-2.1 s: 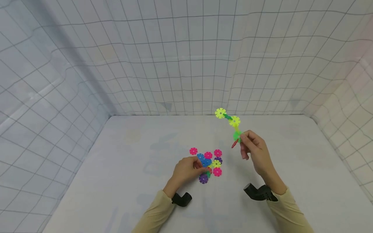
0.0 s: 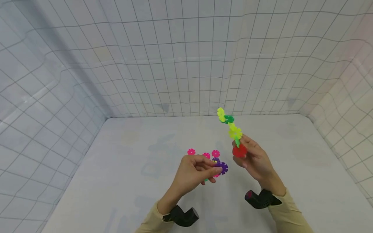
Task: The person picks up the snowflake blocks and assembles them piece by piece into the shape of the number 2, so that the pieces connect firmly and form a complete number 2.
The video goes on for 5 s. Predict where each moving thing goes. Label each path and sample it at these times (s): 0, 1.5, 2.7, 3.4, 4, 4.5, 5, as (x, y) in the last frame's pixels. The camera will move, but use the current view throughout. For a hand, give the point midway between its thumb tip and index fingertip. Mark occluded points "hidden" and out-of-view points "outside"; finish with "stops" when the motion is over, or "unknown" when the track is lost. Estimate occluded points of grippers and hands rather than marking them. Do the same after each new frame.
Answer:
chain of yellow, green and red snowflake blocks: (235, 133) (223, 138) (215, 136) (207, 132) (224, 119) (224, 120) (223, 124)
purple snowflake block: (222, 168) (218, 165) (213, 160) (212, 154) (228, 143) (230, 144) (239, 147)
left hand: (213, 168) (211, 166) (205, 159) (200, 153) (187, 155) (187, 164) (187, 164)
right hand: (232, 140) (222, 151) (215, 156) (210, 158) (225, 147) (228, 146) (235, 146)

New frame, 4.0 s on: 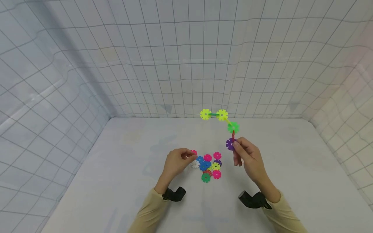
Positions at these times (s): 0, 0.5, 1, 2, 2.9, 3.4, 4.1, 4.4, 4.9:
chain of yellow, green and red snowflake blocks: (227, 120) (227, 122) (226, 125) (230, 126) (224, 126) (224, 127) (220, 131) stops
purple snowflake block: (231, 144) (232, 145) (241, 148) (239, 151) (231, 149) (229, 150) (225, 155) (224, 154) (224, 151)
white snowflake block: (195, 164) (195, 164) (195, 164) (194, 161) (221, 155) (220, 155) (220, 161) (220, 159) (219, 157)
left hand: (189, 156) (189, 165) (189, 165) (187, 162) (212, 156) (213, 158) (212, 164) (213, 163) (211, 160)
right hand: (227, 148) (231, 148) (237, 148) (239, 151) (229, 152) (226, 153) (222, 158) (222, 157) (220, 155)

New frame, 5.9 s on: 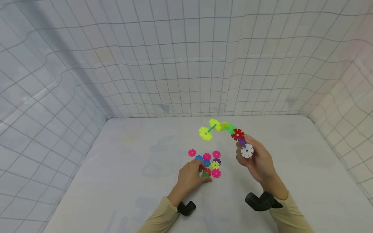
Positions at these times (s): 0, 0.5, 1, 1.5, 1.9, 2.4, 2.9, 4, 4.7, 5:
chain of yellow, green and red snowflake blocks: (222, 126) (222, 127) (220, 126) (224, 125) (223, 126) (221, 128) (219, 128) (222, 128) (220, 130) (213, 133)
purple snowflake block: (242, 142) (240, 143) (238, 144) (242, 142) (242, 143) (239, 144) (237, 145) (241, 146) (239, 148) (230, 150)
white snowflake block: (247, 151) (244, 152) (240, 153) (247, 150) (247, 151) (243, 153) (239, 155) (246, 155) (244, 157) (233, 159)
green snowflake block: (205, 175) (204, 174) (202, 176) (203, 175) (204, 175) (206, 178) (211, 174) (213, 176) (214, 177) (218, 180)
left hand: (202, 175) (200, 176) (198, 176) (197, 175) (197, 174) (198, 176) (203, 174) (205, 175) (206, 176) (211, 180)
right hand: (238, 142) (237, 143) (236, 144) (238, 143) (238, 143) (235, 143) (235, 146) (235, 143) (233, 146) (227, 150)

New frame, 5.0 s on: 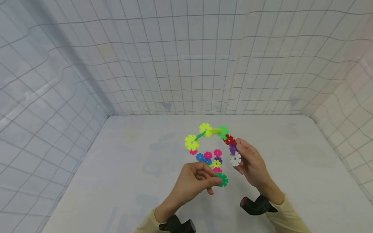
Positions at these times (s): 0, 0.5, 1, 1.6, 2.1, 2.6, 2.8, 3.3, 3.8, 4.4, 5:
chain of yellow, green and red snowflake blocks: (216, 131) (209, 133) (209, 130) (211, 130) (210, 131) (210, 129) (208, 127) (201, 124) (210, 117) (215, 115) (214, 125)
purple snowflake block: (233, 149) (225, 151) (224, 149) (225, 149) (223, 150) (222, 149) (220, 147) (217, 141) (229, 132) (237, 129) (236, 135)
white snowflake block: (235, 159) (226, 161) (223, 159) (222, 158) (221, 159) (219, 158) (216, 155) (213, 150) (226, 140) (242, 137) (243, 144)
green snowflake block: (222, 180) (220, 173) (220, 171) (219, 167) (217, 168) (215, 164) (213, 162) (210, 158) (222, 149) (240, 147) (248, 155)
left hand: (212, 179) (210, 174) (210, 171) (209, 165) (208, 166) (206, 162) (204, 160) (201, 156) (200, 154) (204, 169) (203, 171)
right hand: (230, 149) (223, 152) (222, 152) (222, 153) (219, 155) (219, 154) (218, 153) (207, 161) (220, 152) (237, 149) (241, 152)

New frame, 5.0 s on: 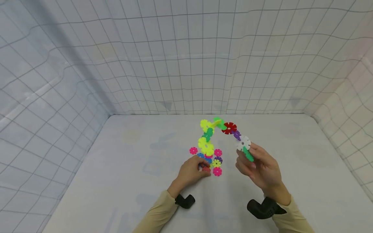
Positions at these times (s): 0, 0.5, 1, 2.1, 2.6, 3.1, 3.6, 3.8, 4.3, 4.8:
chain of yellow, green and red snowflake blocks: (214, 124) (211, 122) (212, 118) (208, 120) (205, 122) (206, 121) (205, 122) (206, 121) (213, 116) (217, 118)
purple snowflake block: (237, 135) (235, 131) (236, 129) (227, 131) (224, 133) (225, 137) (224, 138) (225, 136) (230, 134) (230, 138)
white snowflake block: (244, 144) (241, 140) (239, 139) (227, 140) (223, 142) (222, 146) (221, 147) (222, 146) (227, 143) (225, 147)
green snowflake block: (248, 155) (241, 151) (238, 149) (224, 148) (220, 151) (218, 155) (217, 156) (218, 155) (222, 151) (218, 153)
red snowflake block: (206, 170) (203, 171) (202, 170) (215, 159) (212, 157) (209, 162) (208, 162) (210, 161) (214, 160) (211, 163)
left hand: (204, 171) (200, 173) (199, 172) (208, 161) (207, 161) (205, 164) stops
right hand: (241, 152) (237, 151) (236, 151) (222, 151) (218, 153) (215, 158) (216, 159) (216, 158) (218, 155) (214, 159)

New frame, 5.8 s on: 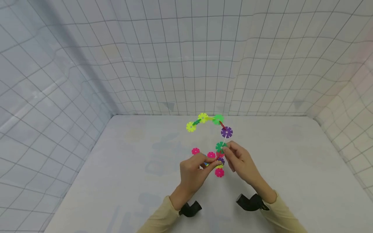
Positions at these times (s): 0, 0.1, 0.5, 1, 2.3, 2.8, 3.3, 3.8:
chain of yellow, green and red snowflake blocks: (210, 118) (213, 117) (222, 111) (228, 107) (233, 103) (226, 109) (223, 110) (221, 113)
purple snowflake block: (227, 132) (229, 131) (237, 126) (243, 124) (247, 123) (241, 128) (239, 129) (236, 130)
white snowflake block: (225, 140) (227, 138) (235, 133) (240, 132) (246, 132) (241, 137) (238, 139) (237, 140)
green snowflake block: (221, 148) (223, 146) (230, 140) (235, 138) (240, 139) (235, 144) (233, 146) (236, 149)
red snowflake block: (219, 155) (220, 153) (227, 148) (232, 146) (237, 149) (233, 155) (231, 157) (236, 160)
pink snowflake block: (220, 173) (220, 173) (220, 173) (220, 173) (223, 166) (225, 167) stops
left hand: (212, 163) (212, 164) (214, 171) (214, 172) (214, 166) (215, 167) stops
right hand: (219, 153) (221, 151) (227, 145) (231, 143) (238, 144) (231, 149) stops

